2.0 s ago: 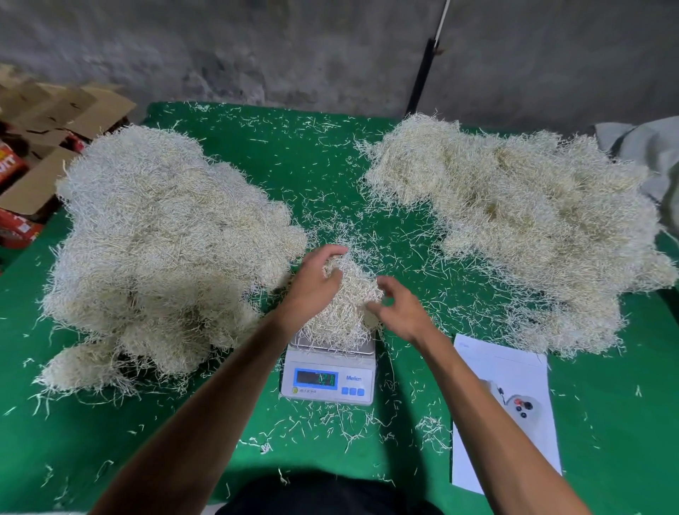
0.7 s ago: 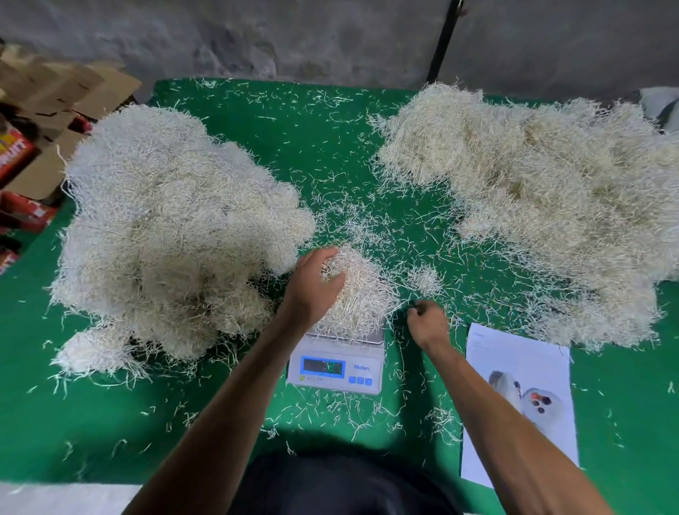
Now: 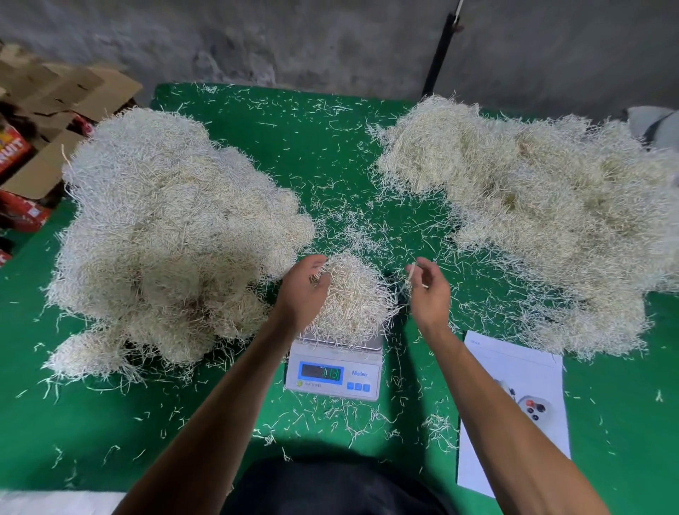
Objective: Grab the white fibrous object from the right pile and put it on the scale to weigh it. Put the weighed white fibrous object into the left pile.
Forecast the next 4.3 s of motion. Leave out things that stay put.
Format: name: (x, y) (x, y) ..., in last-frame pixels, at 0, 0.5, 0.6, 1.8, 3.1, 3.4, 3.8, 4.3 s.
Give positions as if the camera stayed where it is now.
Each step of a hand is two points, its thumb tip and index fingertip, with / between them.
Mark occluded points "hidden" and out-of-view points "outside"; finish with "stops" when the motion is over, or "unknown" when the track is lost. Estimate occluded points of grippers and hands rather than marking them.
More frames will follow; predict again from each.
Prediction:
white fibrous bundle: (350, 301) (346, 304) (347, 304) (348, 304) (291, 244) (295, 243) (264, 232) (172, 173)
left hand: (324, 275)/(323, 255) (342, 264)/(349, 242) (350, 265)/(352, 252) (317, 291)/(304, 279) (294, 255)/(315, 260) (298, 234)/(313, 233) (285, 208)/(284, 212) (164, 173)/(194, 177)
right hand: (415, 270)/(415, 262) (359, 267)/(361, 273) (365, 256)/(366, 266) (402, 342)/(409, 327) (301, 256)/(292, 242) (293, 239)/(288, 224) (249, 231)/(248, 214) (171, 169)/(191, 183)

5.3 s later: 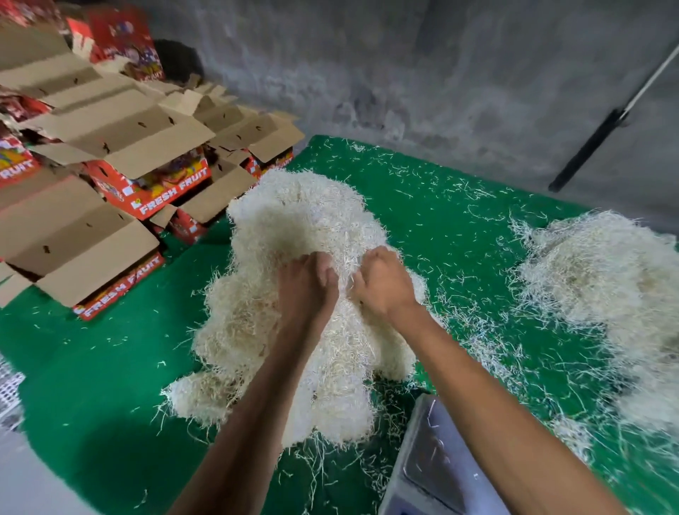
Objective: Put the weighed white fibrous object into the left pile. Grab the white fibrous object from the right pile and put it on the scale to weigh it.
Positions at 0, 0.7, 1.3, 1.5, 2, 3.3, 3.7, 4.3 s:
white fibrous bundle: hidden hidden hidden hidden (584, 397) (501, 385) (465, 421) (458, 446)
small white fiber tuft: (571, 436) (571, 436) (571, 436) (569, 411) hidden hidden hidden hidden
left hand: (325, 270)/(330, 264) (502, 391)/(495, 385) (544, 410)/(536, 401) (593, 401)/(586, 416) (605, 408)/(582, 373) (514, 362)/(530, 387) (473, 387)/(481, 407) (463, 399)/(467, 410)
right hand: (359, 274)/(366, 287) (536, 404)/(525, 407) (538, 442)/(538, 424) (591, 407)/(588, 392) (603, 395)/(590, 388) (537, 395)/(525, 394) (530, 415)/(519, 407) (481, 463)/(481, 413)

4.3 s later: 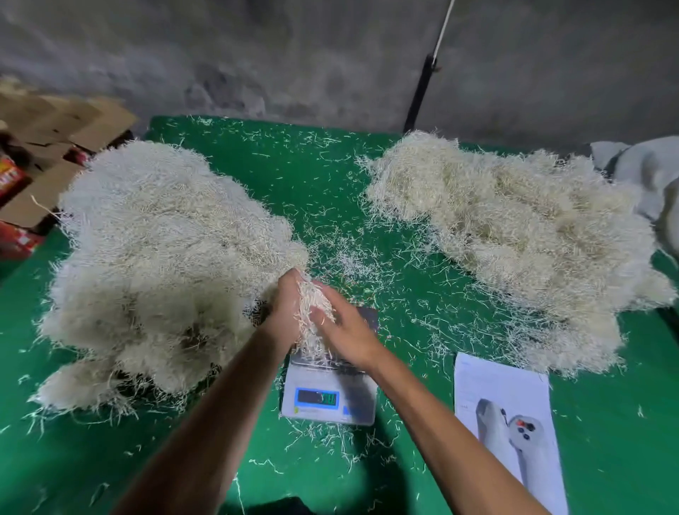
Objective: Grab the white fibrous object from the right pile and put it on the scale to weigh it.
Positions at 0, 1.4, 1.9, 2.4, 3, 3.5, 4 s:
white fibrous bundle: (313, 316) (334, 331) (334, 331) (339, 331) (362, 328) (366, 316) (325, 284)
left hand: (299, 276)/(311, 287) (275, 436)/(276, 404) (272, 429)/(273, 403) (347, 360)/(364, 320) (348, 318)/(371, 300) (347, 301)/(359, 281) (300, 279)/(290, 275)
right hand: (310, 306)/(314, 280) (379, 449)/(385, 419) (379, 423)/(389, 405) (362, 357)/(367, 352) (382, 342)/(385, 348) (396, 335)/(395, 339) (433, 318)/(436, 315)

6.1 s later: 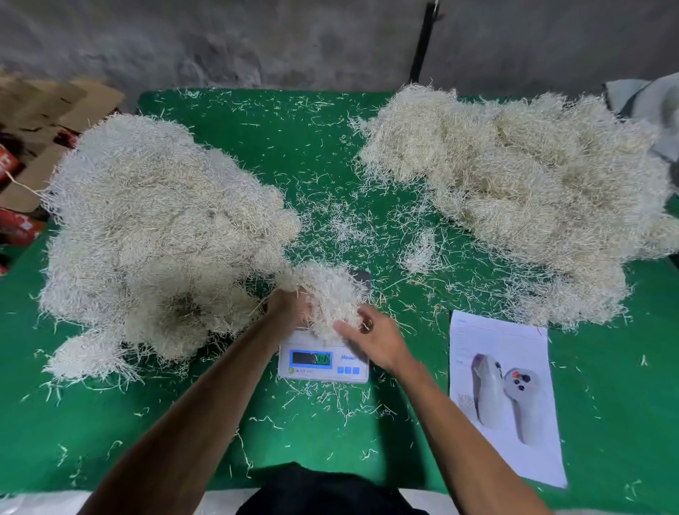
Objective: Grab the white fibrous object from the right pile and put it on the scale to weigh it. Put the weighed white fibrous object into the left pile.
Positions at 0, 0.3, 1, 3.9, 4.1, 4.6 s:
white fibrous bundle: (327, 298) (326, 295) (326, 298) (197, 196) (180, 191) hidden
right hand: (339, 321)/(353, 312) (354, 299)/(368, 284) (374, 383)/(383, 358) (208, 208)/(214, 183) (208, 216)/(215, 208) (206, 197)/(219, 184)

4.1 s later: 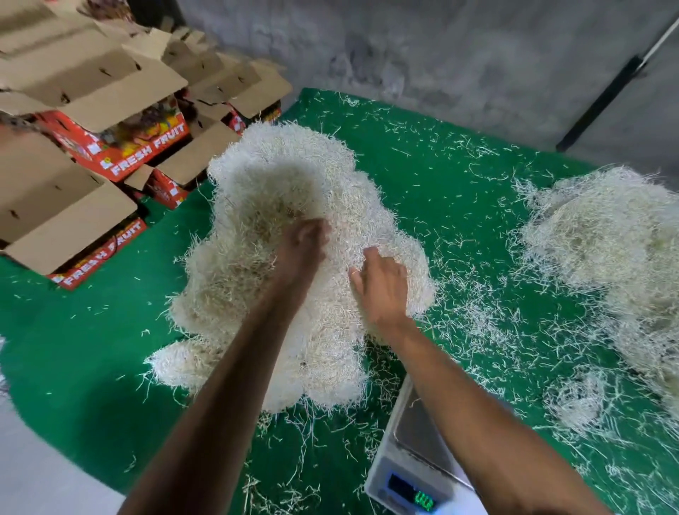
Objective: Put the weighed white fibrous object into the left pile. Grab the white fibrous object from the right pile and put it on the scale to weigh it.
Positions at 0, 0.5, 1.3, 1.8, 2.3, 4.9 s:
white fibrous bundle: hidden hidden hidden (649, 343) (543, 364) (421, 400)
small white fiber tuft: (578, 401) (578, 401) (577, 380) (535, 356) hidden hidden
left hand: (322, 223)/(332, 226) (337, 248)/(343, 251) (555, 386)/(548, 369) (560, 335)/(549, 332) (563, 347)/(559, 343) (426, 393)/(449, 418)
right hand: (354, 270)/(364, 263) (360, 250)/(374, 234) (562, 385)/(603, 376) (644, 347)/(650, 338) (573, 367)/(564, 358) (438, 428)/(455, 384)

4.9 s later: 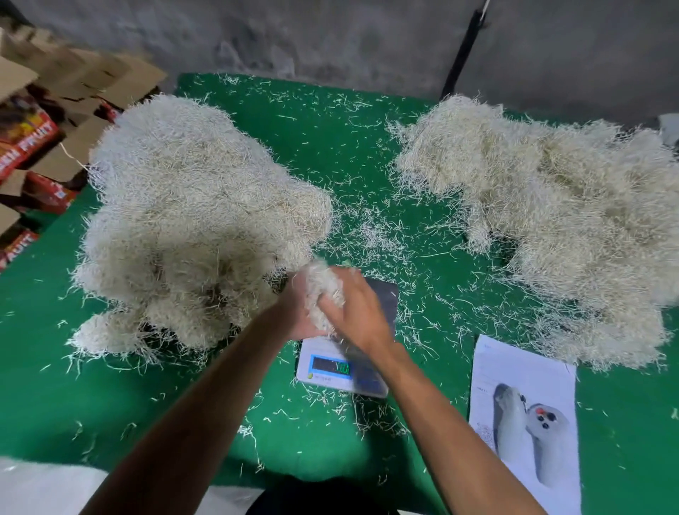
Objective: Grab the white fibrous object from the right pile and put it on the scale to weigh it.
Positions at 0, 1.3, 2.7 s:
white fibrous bundle: (321, 294) (355, 289) (366, 286)
left hand: (311, 275)/(332, 288) (291, 392)/(292, 364) (377, 270)/(348, 245)
right hand: (322, 295)/(334, 265) (388, 412)/(399, 386) (371, 235)/(371, 238)

